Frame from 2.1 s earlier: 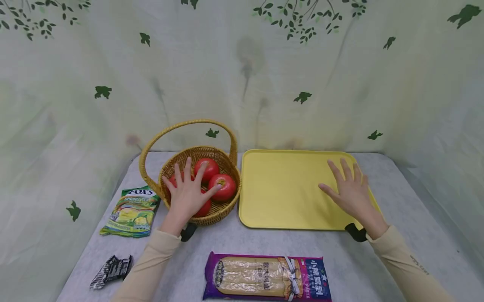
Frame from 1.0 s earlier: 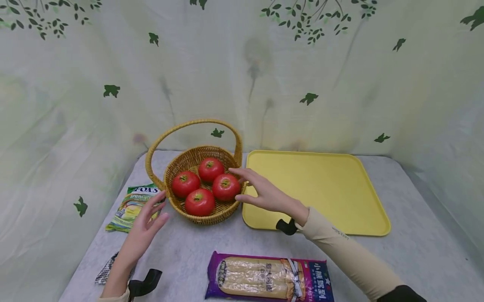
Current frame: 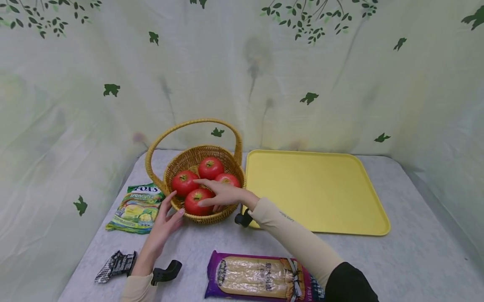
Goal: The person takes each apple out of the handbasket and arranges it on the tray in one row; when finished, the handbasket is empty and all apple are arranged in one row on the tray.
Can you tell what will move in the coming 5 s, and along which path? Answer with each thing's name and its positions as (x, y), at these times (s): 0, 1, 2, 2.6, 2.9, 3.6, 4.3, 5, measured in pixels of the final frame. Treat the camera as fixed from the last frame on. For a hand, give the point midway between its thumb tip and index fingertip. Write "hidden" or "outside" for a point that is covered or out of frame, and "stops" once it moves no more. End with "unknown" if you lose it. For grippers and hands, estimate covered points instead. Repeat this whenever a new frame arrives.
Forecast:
red apple: (199, 202) (198, 197) (254, 174) (267, 178) stops
right hand: (189, 193) (189, 193) (247, 169) (257, 174) (256, 176) (252, 162) (217, 177) (213, 191)

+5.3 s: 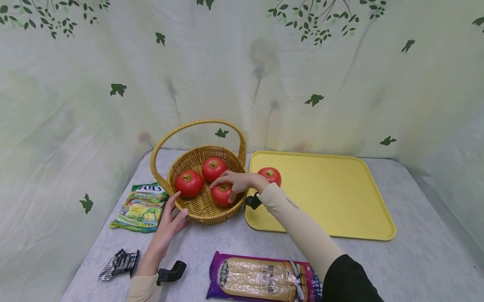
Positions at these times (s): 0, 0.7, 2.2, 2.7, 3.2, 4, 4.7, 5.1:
red apple: (224, 193) (232, 181) (300, 185) stops
right hand: (213, 194) (223, 179) (290, 181) (291, 168) (264, 168) (210, 174) (206, 163) (205, 165)

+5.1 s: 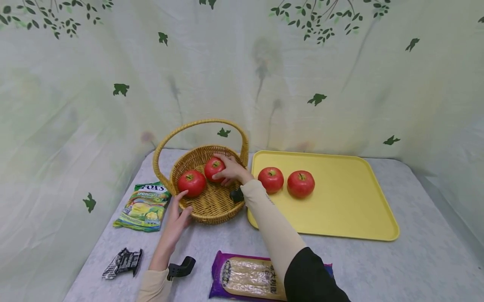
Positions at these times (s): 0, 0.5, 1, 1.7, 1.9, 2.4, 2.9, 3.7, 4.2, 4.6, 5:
red apple: (216, 170) (217, 171) (237, 173) (325, 175) (336, 182) (335, 190) stops
right hand: (207, 165) (207, 165) (229, 168) (318, 170) (329, 176) (328, 184) (327, 182) (277, 184) (212, 192) (191, 179) (183, 176)

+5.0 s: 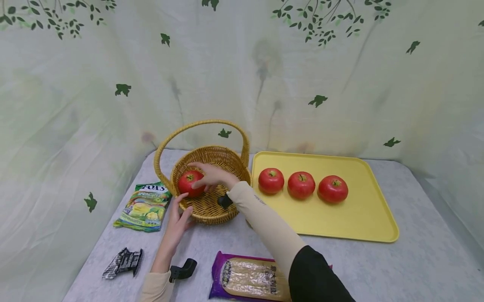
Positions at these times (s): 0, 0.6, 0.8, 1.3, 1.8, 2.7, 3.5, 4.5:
red apple: (191, 184) (192, 183) (194, 184) (195, 185) (202, 184) (233, 176) (344, 173) (367, 195)
right hand: (184, 176) (183, 181) (186, 182) (199, 173) (193, 181) (223, 172) (336, 166) (359, 189)

